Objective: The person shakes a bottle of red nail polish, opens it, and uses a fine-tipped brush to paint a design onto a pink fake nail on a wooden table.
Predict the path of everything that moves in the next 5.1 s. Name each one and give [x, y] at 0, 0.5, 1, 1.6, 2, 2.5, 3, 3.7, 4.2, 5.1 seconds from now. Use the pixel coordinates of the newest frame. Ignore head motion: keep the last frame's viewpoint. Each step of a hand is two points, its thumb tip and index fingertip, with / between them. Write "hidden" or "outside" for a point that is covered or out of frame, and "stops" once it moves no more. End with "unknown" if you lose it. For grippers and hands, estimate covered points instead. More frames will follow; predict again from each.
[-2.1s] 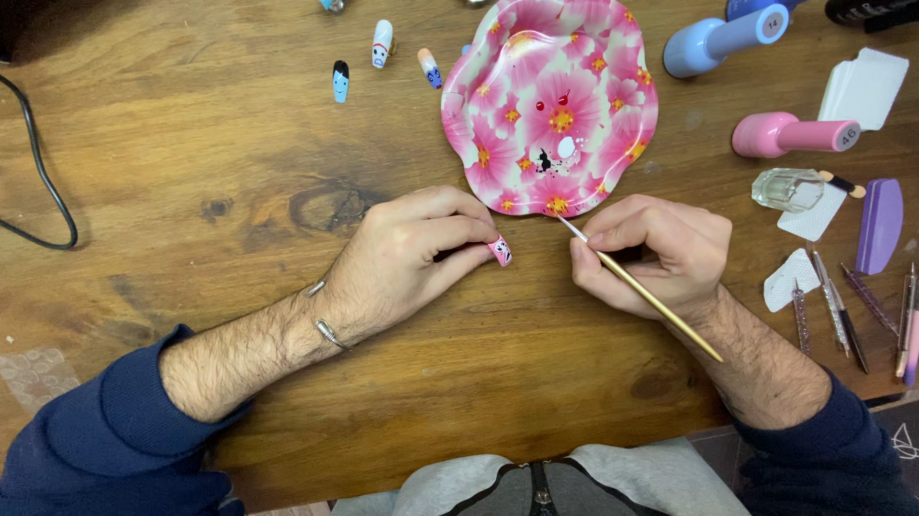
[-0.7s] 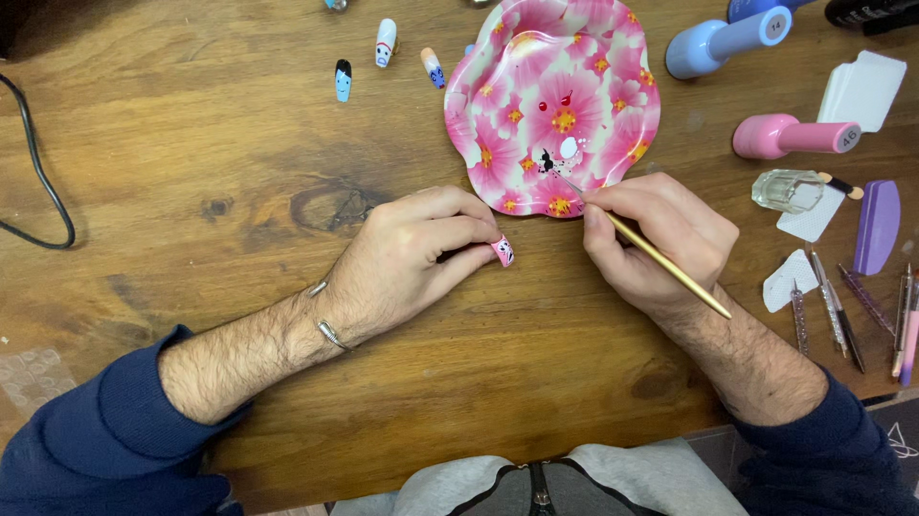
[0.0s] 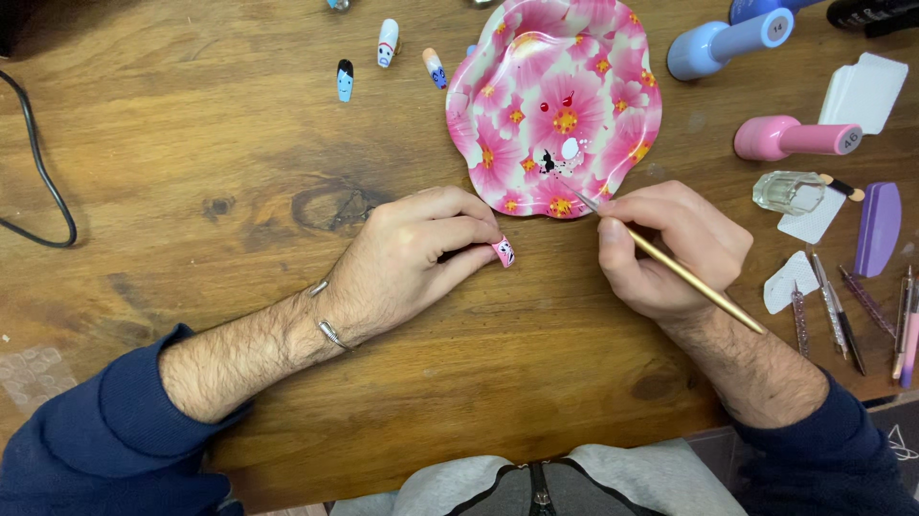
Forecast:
pink fake nail with black and white design: [505, 251] [505, 251] [530, 280] stops
gold fine-tipped nail brush: [665, 259] [676, 295] [672, 313] [677, 314] [675, 313] [674, 311] [672, 308] [668, 297] stops
right hand: [581, 198]/[586, 201] [594, 254]/[590, 256] [565, 293]/[583, 293] [566, 295]/[577, 301] [564, 291]/[572, 298] [566, 296]/[580, 299] [564, 292]/[577, 294] [555, 283]/[569, 288] [550, 277]/[570, 288] [549, 275]/[566, 287]

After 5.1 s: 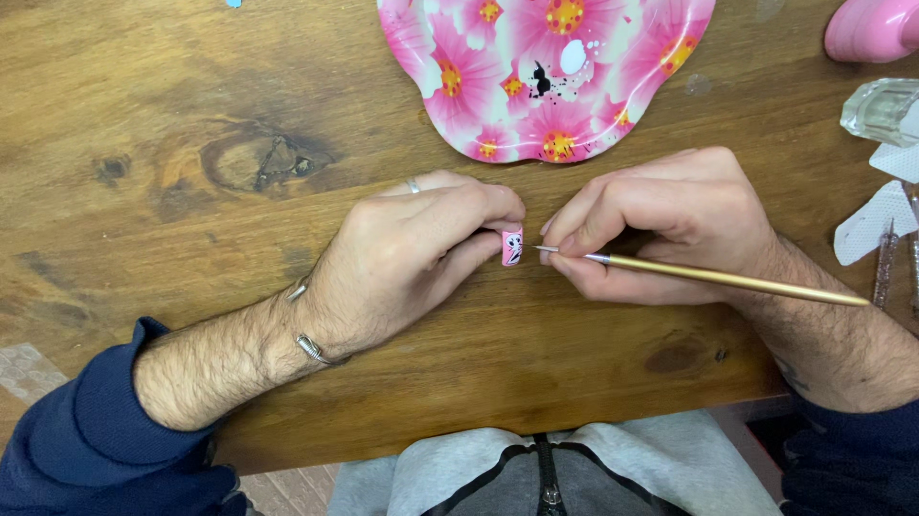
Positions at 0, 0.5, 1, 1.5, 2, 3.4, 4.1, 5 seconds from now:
gold fine-tipped nail brush: [699, 274] [697, 274] [696, 275] [696, 276] hidden [703, 291] stops

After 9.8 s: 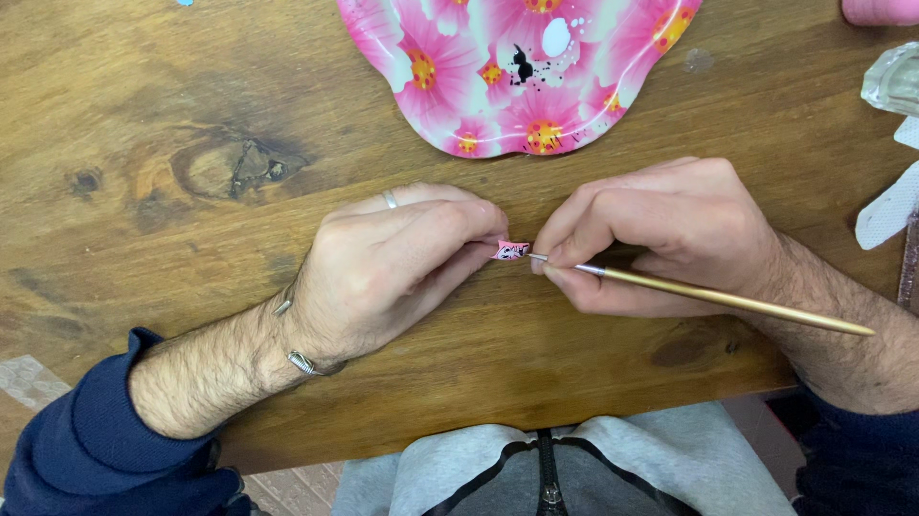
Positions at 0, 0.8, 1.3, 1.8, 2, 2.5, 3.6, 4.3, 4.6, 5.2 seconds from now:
pink fake nail with black and white design: [511, 249] [514, 249] [514, 248] [513, 248] [514, 248] [513, 249] [513, 249] [515, 247] [509, 249] [488, 248]
gold fine-tipped nail brush: [698, 292] [707, 298] [700, 298] [698, 298] [698, 299] [698, 298] [698, 298] [715, 293] [739, 297] [740, 272]
right hand: [532, 250]/[554, 269] [535, 253]/[558, 273] [530, 253]/[553, 273] [530, 255]/[553, 273] [529, 257]/[551, 276] [530, 255]/[553, 274] [532, 254]/[551, 273] [533, 251]/[557, 274] [535, 246]/[570, 264] [563, 193]/[601, 191]

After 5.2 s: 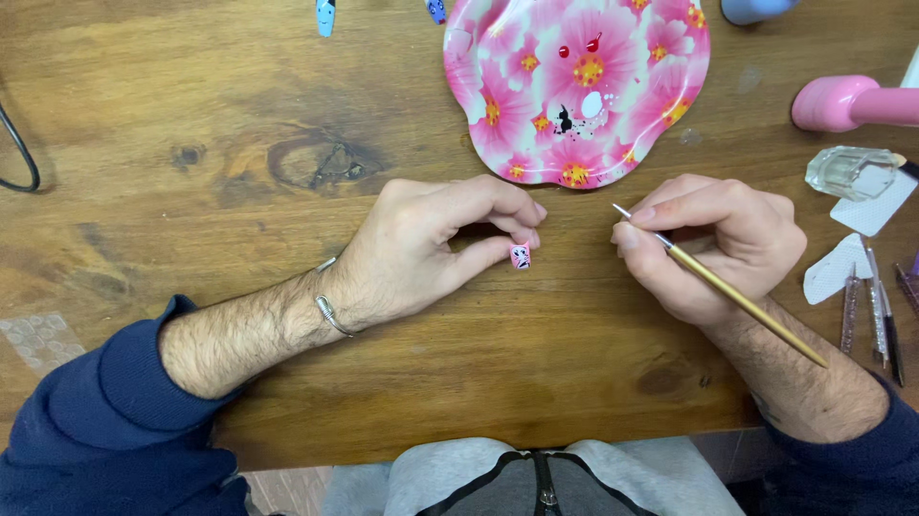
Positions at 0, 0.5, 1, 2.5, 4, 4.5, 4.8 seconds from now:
pink fake nail with black and white design: [520, 255] [519, 252] [520, 244] [523, 242] stops
gold fine-tipped nail brush: [719, 284] [710, 274] [725, 267] [688, 244] [684, 218] [692, 224] [693, 224]
right hand: [588, 215]/[618, 216] [594, 201]/[618, 204] [634, 197]/[609, 190] [608, 183]/[621, 178] [595, 155]/[606, 162] [609, 158]/[615, 171] [612, 157]/[614, 169]

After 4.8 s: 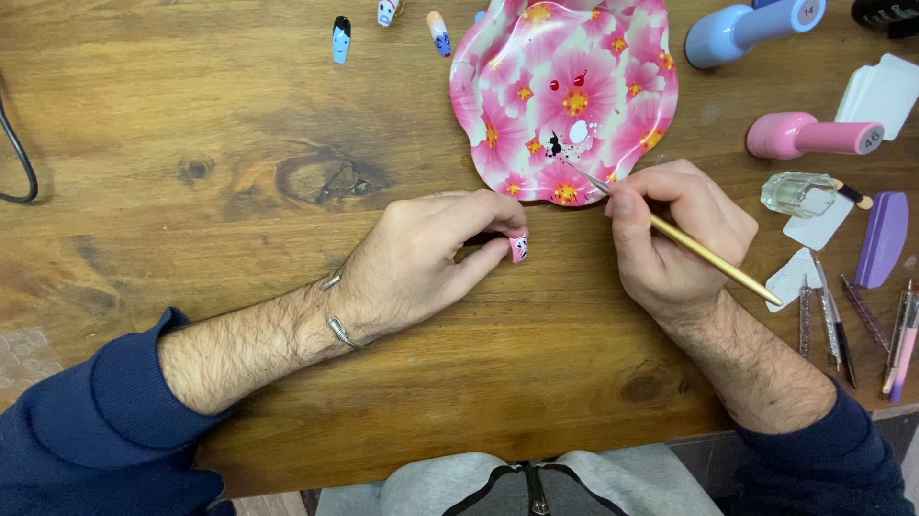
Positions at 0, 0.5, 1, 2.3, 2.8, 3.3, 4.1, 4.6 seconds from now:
gold fine-tipped nail brush: [673, 234] [663, 290] [666, 306] [651, 319] [646, 312] stops
left hand: [503, 240]/[520, 225] [508, 248]/[518, 233] [512, 248]/[523, 233] [514, 256]/[517, 244] stops
right hand: [602, 174]/[602, 186] [582, 232]/[585, 222] [558, 258]/[565, 262] [538, 267]/[556, 277] [537, 267]/[551, 275] stops

